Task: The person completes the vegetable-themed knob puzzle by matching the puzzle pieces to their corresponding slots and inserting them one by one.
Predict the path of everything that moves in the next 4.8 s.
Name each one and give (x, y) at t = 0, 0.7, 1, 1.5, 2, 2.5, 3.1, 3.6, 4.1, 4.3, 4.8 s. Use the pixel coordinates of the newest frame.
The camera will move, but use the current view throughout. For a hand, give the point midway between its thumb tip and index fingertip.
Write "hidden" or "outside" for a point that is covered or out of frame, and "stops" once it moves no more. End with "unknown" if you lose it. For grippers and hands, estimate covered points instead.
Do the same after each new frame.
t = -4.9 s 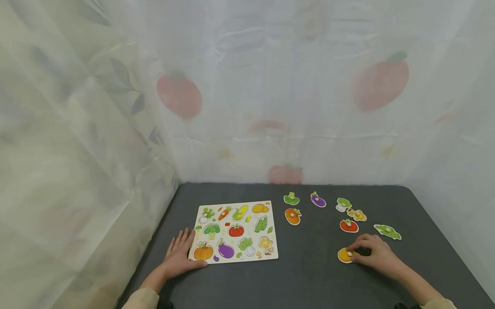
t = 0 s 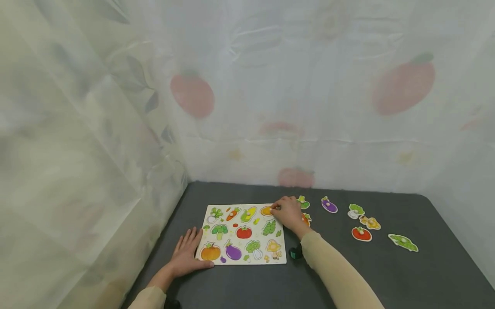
right hand: (266, 211) (263, 211) (263, 211) (263, 211) (263, 211) (263, 211) (283, 203) (297, 201) stops

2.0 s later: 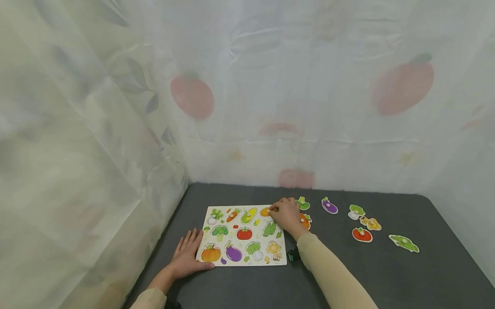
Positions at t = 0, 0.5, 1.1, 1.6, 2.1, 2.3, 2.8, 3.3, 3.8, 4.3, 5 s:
right hand: (264, 212) (264, 212) (283, 204) (297, 202) stops

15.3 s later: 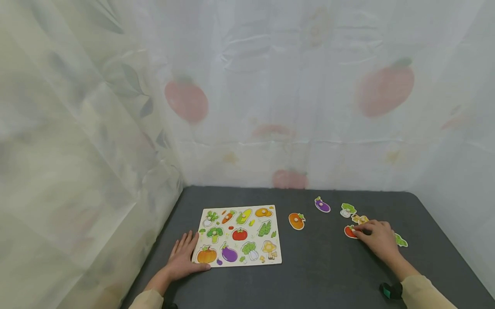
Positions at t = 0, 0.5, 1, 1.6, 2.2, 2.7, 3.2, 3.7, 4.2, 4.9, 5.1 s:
red tomato puzzle piece: (353, 232) (354, 232) (354, 231) (329, 224) (285, 223) (256, 232) (241, 234) stops
right hand: (349, 233) (350, 233) (350, 233) (325, 225) (279, 225) (249, 232) (236, 235) stops

